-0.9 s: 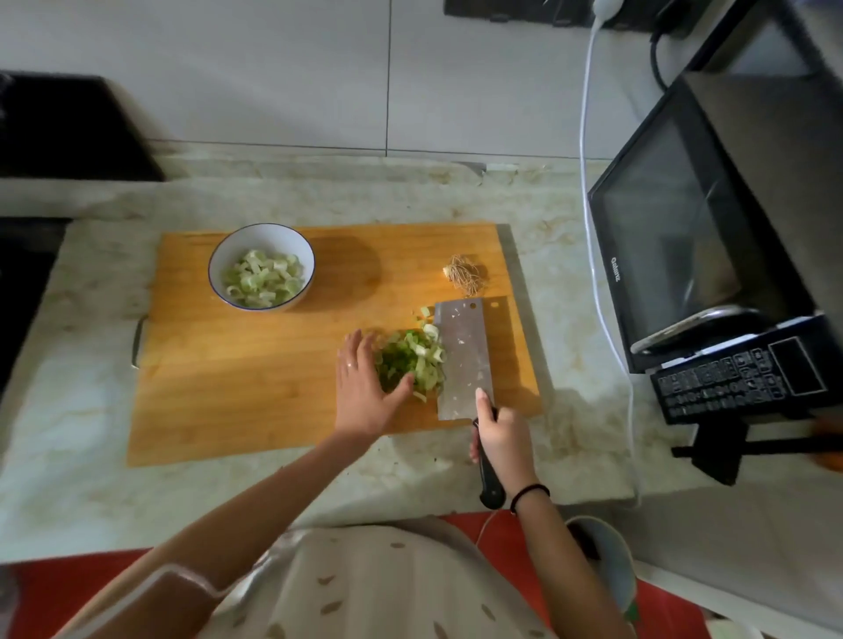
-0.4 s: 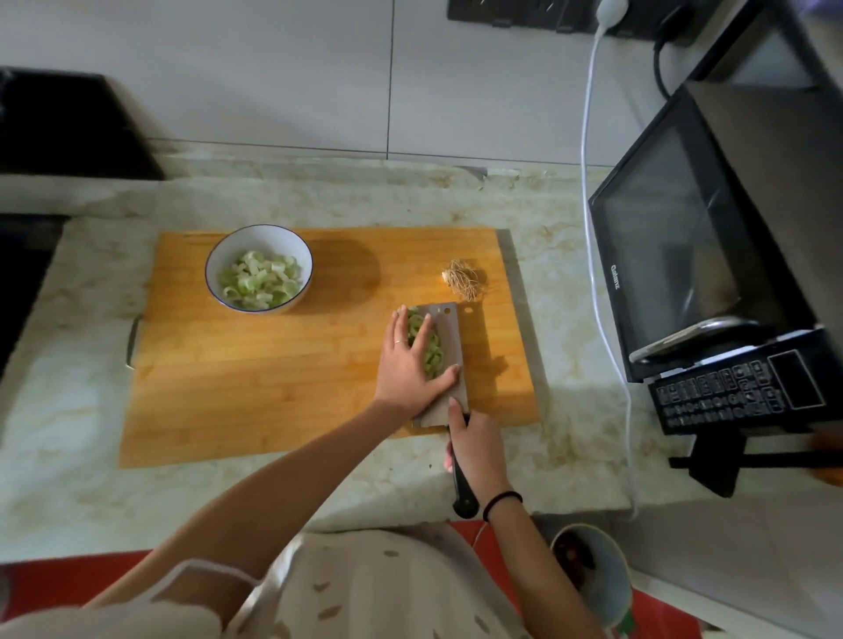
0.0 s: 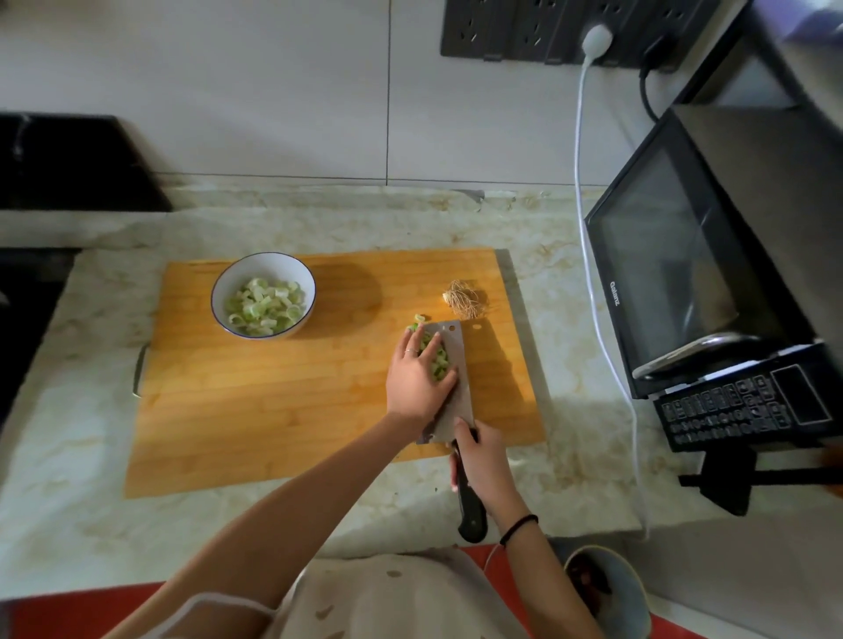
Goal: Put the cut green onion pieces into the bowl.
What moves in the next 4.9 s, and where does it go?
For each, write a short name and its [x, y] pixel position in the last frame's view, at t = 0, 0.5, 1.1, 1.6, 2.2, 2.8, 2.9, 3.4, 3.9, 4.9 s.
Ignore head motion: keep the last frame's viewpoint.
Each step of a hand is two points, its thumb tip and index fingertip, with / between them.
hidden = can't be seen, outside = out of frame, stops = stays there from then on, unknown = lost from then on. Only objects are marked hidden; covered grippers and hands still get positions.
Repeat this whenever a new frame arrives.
cleaver with black handle: [454, 406] [437, 379] [277, 319] [277, 309] [309, 299] [295, 294] [295, 293] [305, 295] [326, 313] [486, 449]
pile of chopped green onion: [432, 352] [419, 319] [264, 283] [255, 281] [259, 299] stops
left hand: [455, 365]/[438, 334] [435, 327]/[423, 300] [275, 286]/[271, 284] [275, 270]/[263, 277] [265, 273]/[273, 264] [309, 306]/[315, 267] [306, 304]/[315, 265] [258, 302]/[261, 276] [275, 289]/[273, 255] [409, 374]/[424, 378]
right hand: [456, 423]/[454, 453] [439, 391]/[439, 422] [292, 328]/[291, 361] [303, 311]/[308, 343] [340, 295]/[351, 334] [329, 282]/[308, 321] [326, 281]/[308, 321] [333, 291]/[329, 334] [355, 314]/[368, 356] [489, 474]/[489, 519]

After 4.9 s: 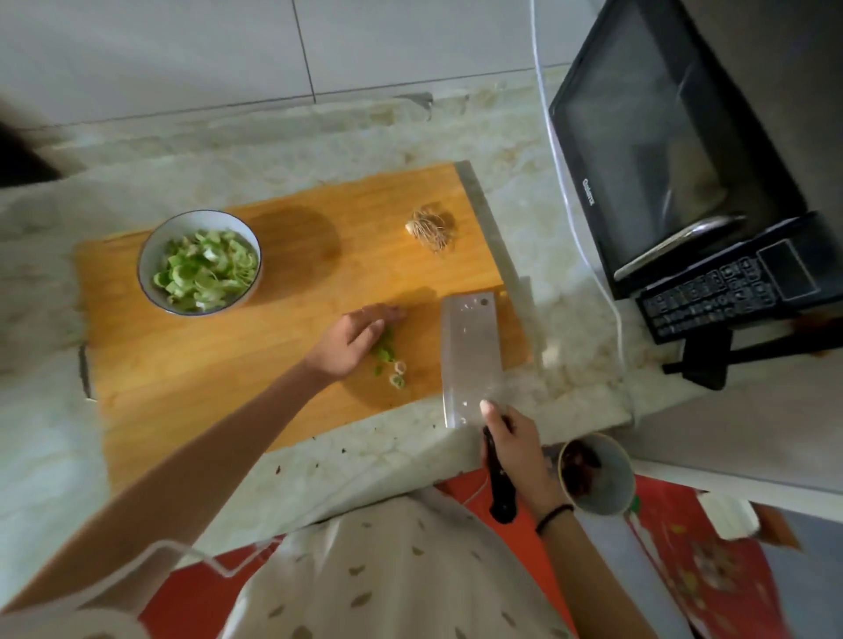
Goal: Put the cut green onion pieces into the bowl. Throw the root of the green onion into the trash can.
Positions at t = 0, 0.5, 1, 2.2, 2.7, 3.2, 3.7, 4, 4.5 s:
cleaver with black handle: [477, 382] [430, 382] [399, 347] [289, 270] [385, 308] [386, 317] stops
small bunch of green onion slices: [389, 360] [392, 341] [366, 295] hidden hidden hidden hidden hidden hidden
green onion root: [428, 228] [428, 228] [428, 228] [428, 228] [428, 228] [428, 228] [423, 231] [498, 308] [641, 525]
left hand: [383, 321]/[400, 321] [411, 341]/[369, 309] [386, 298]/[372, 263] [254, 261]/[257, 218] [240, 293]/[250, 285] [296, 343]/[307, 342] [304, 354]/[316, 351] [386, 364]/[397, 367] [593, 478]/[594, 485]
right hand: [483, 403]/[489, 444] [426, 404]/[426, 446] [389, 371]/[395, 404] [286, 276]/[310, 333] [393, 317]/[402, 345] [400, 329]/[421, 338] [423, 242]/[412, 224] [488, 314]/[494, 295] [644, 526]/[646, 529]

